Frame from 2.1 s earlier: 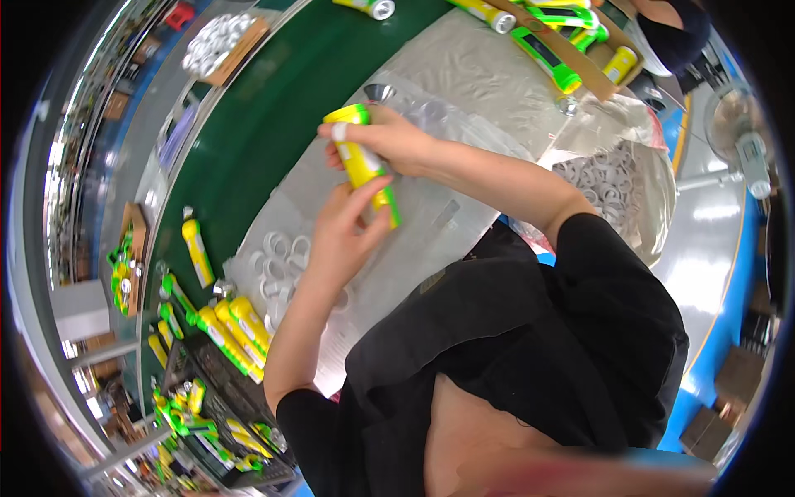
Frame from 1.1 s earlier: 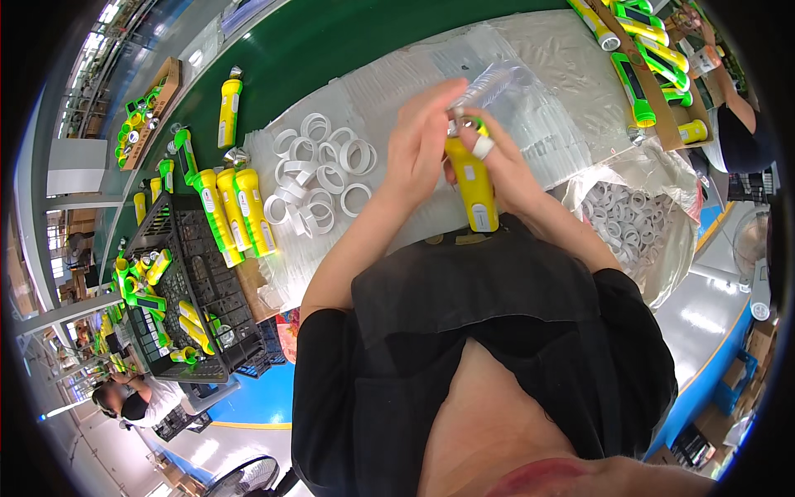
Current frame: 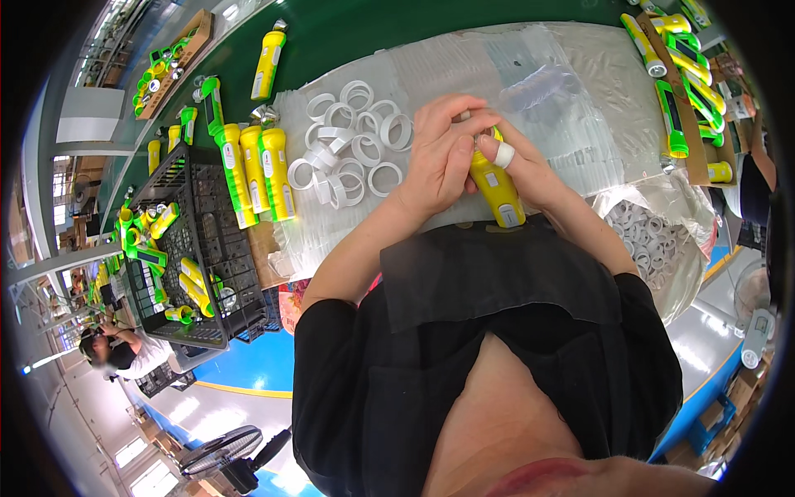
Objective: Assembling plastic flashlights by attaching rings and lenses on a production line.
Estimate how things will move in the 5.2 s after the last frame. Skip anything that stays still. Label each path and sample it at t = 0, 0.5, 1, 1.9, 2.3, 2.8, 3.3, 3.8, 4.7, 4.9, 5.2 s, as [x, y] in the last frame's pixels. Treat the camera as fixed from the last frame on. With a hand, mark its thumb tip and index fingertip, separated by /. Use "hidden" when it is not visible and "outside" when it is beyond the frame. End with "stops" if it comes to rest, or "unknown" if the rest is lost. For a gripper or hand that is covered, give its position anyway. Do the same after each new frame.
yellow and green flashlight: [496, 180] [475, 100] [478, 104] [483, 121] [486, 106] [487, 116] [474, 112] outside outside stops
yellow flashlight with white rim: [643, 45] [643, 45] [643, 45] [643, 45] [643, 45] [643, 45] [643, 45] [642, 31] outside stops
yellow and green flashlight: [671, 119] [671, 119] [671, 119] [671, 119] [671, 119] [671, 119] [671, 119] [678, 117] [687, 114] [706, 105] [703, 97]
white plastic ring: hidden hidden [449, 57] [485, 86] [488, 61] [494, 70] [462, 70] outside outside stops
clear plastic lens: [473, 124] [472, 73] [469, 70] [486, 82] [480, 78] [471, 74] [462, 69] [519, 21] outside stops
left hand: [471, 137]/[491, 114] [414, 134]/[399, 119] [458, 91]/[449, 68] [486, 117]/[476, 83] [499, 90]/[486, 60] [505, 96]/[492, 68] [487, 82]/[463, 50] outside [669, 132]/[684, 137] [669, 109]/[688, 92] [615, 102]/[623, 59]
right hand: [479, 135]/[459, 125] [457, 83]/[451, 55] [445, 89]/[443, 55] [506, 97]/[485, 71] [486, 70]/[515, 38] [481, 85]/[509, 54] [440, 147]/[441, 136] [632, 55]/[644, 46] [710, 71]/[712, 71] [700, 136]/[695, 133] [611, 71]/[616, 59]

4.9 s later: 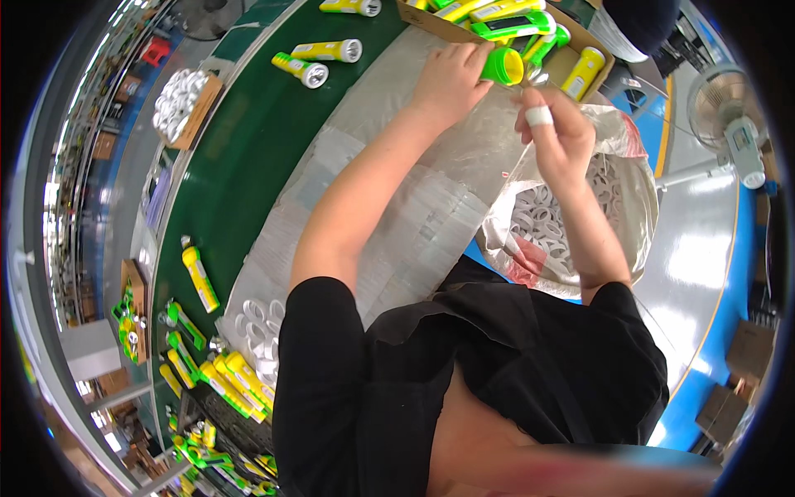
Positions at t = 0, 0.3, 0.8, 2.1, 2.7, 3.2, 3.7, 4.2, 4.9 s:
yellow and green flashlight: [492, 65] [390, 153] [347, 330] [429, 246] [385, 300] [369, 329] [313, 295] [299, 301] [305, 304]
white plastic ring: hidden hidden hidden hidden hidden hidden hidden [241, 324] [274, 294]
clear plastic lens: hidden hidden hidden hidden [339, 292] [322, 329] [281, 296] [281, 289] [274, 294]
left hand: [489, 81]/[490, 44] [402, 180]/[371, 136] [266, 308]/[288, 282] [364, 248]/[327, 209] [341, 306]/[327, 274] [320, 343]/[316, 312] [290, 314]/[267, 298] [257, 322]/[236, 308] [303, 312]/[271, 297]
right hand: [518, 100]/[515, 97] [366, 169]/[376, 130] [317, 339]/[309, 311] [408, 211]/[380, 207] [345, 296]/[329, 282] [320, 338]/[313, 325] [279, 313]/[265, 291] [281, 305]/[264, 285] [293, 300]/[262, 278]

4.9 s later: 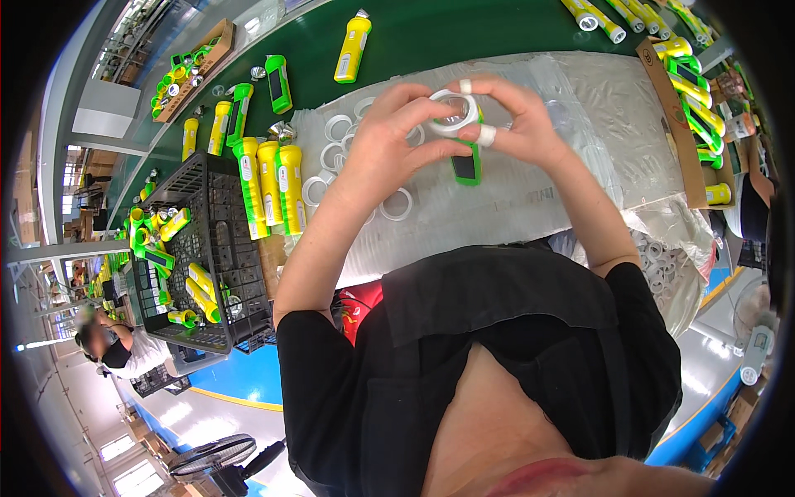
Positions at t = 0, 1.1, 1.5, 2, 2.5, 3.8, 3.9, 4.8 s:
yellow and green flashlight: [463, 145] [478, 151] [479, 154] [478, 150] [474, 99] hidden hidden hidden
yellow and green flashlight: [352, 47] [352, 47] [352, 47] [352, 47] [352, 47] [495, 187] [491, 204] [528, 203]
white plastic ring: [452, 111] [489, 113] [490, 109] [492, 107] [500, 60] hidden hidden hidden
clear plastic lens: [452, 111] [489, 111] [491, 108] [492, 105] hidden hidden hidden hidden
left hand: [460, 149]/[453, 108] [496, 138]/[484, 110] [499, 135]/[486, 103] [497, 132]/[485, 101] [489, 148]/[489, 107] [475, 83]/[489, 86] [487, 102]/[491, 93] [494, 146]/[488, 115]
right hand: [462, 131]/[456, 89] [493, 129]/[486, 95] [486, 126]/[501, 90] [493, 123]/[486, 89] [508, 78]/[491, 61] [500, 155]/[474, 145] [493, 170]/[469, 158] [539, 156]/[511, 144]

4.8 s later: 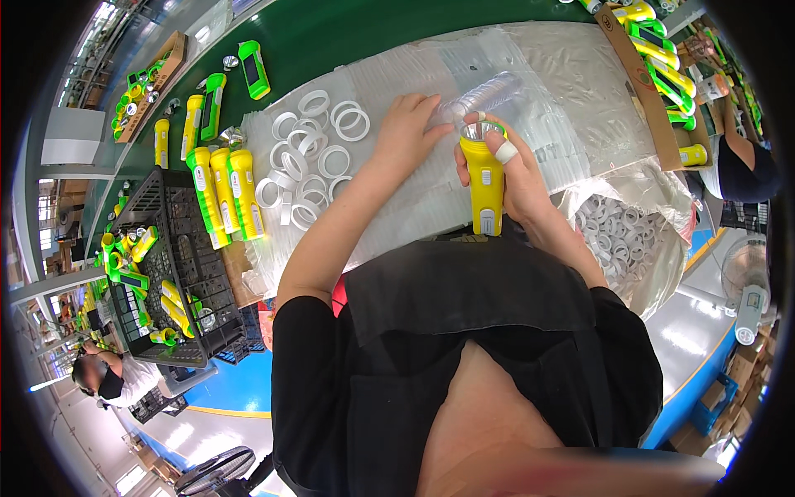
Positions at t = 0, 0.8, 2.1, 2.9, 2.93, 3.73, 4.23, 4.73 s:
yellow and green flashlight: [484, 178] [412, 175] [401, 128] [406, 133] [406, 132] [408, 135] [419, 143] [420, 138]
white plastic ring: hidden hidden [407, 86] [418, 88] [418, 88] [423, 85] [432, 82] [427, 73]
clear plastic lens: [443, 118] [412, 130] [415, 84] [427, 81] [427, 82] [431, 81] hidden hidden
left hand: [447, 124]/[438, 94] [392, 139]/[394, 106] [425, 125]/[405, 85] [434, 117]/[417, 86] [434, 118]/[417, 87] [435, 118]/[419, 89] [445, 108]/[427, 81] [447, 108]/[423, 82]
right hand: [490, 127]/[461, 119] [410, 126]/[392, 117] [429, 103]/[414, 74] [445, 94]/[428, 73] [444, 95]/[428, 75] [423, 98]/[439, 66] [421, 97]/[441, 60] [431, 80]/[442, 54]

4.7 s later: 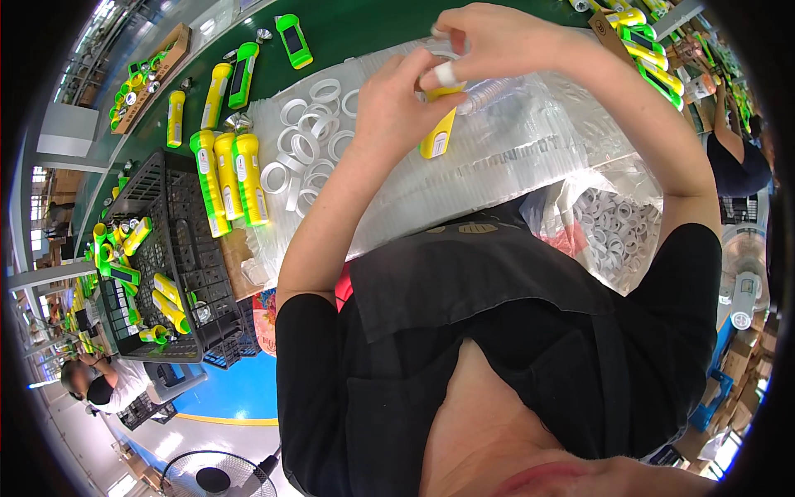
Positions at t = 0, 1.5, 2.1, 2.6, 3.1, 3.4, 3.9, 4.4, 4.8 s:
yellow and green flashlight: [439, 117] [427, 40] [399, 1] outside hidden hidden hidden hidden hidden
yellow and green flashlight: [293, 41] [293, 41] [293, 41] [382, 29] [459, 157] [463, 166] [515, 149] [463, 144] [433, 97]
white plastic ring: [443, 60] [443, 15] outside outside hidden hidden hidden hidden hidden
clear plastic lens: hidden hidden hidden hidden hidden hidden hidden [443, 110] [434, 69]
left hand: [458, 95]/[438, 69] [421, 62]/[410, 37] [382, 23]/outside [390, 58]/[389, 28] [428, 102]/[438, 89] [430, 111]/[445, 102] [464, 116]/[451, 83] [434, 123]/[446, 96] [393, 88]/[383, 63]
right hand: [446, 67]/[455, 45] [442, 11]/[430, 9] outside [426, 5]/[424, 21] [463, 141]/[416, 142] [441, 131]/[419, 126] [519, 103]/[497, 94] [439, 121]/[420, 114] [438, 70]/[413, 60]

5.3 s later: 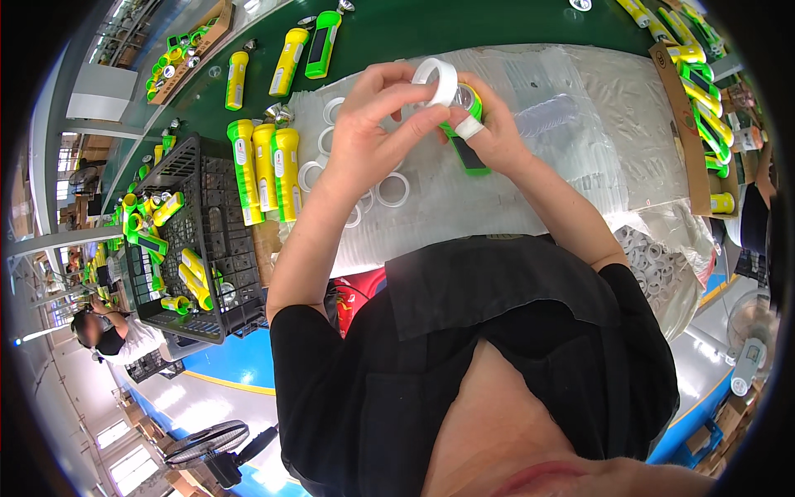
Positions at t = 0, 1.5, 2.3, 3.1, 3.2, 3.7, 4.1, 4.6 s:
yellow and green flashlight: [466, 132] [489, 139] [478, 44] outside stops
yellow and green flashlight: [322, 45] [322, 45] [322, 45] [473, 100] [483, 113] [494, 204] [540, 200] [543, 193]
white plastic ring: [434, 83] [496, 90] [505, 25] outside stops
clear plastic lens: [461, 97] [496, 86] hidden outside stops
left hand: [434, 112]/[431, 91] [507, 123]/[493, 92] [482, 80]/[481, 36] [456, 91]/[436, 42] [459, 84]/[443, 38] [469, 129]/[491, 128] [517, 124]/[531, 109] [512, 144]/[518, 107]
right hand: [442, 110]/[434, 85] [505, 110]/[510, 73] [502, 18]/[492, 9] [473, 52]/[460, 51] [479, 71]/[462, 65] [481, 191]/[456, 157] [544, 142]/[519, 127] [533, 146]/[509, 132]

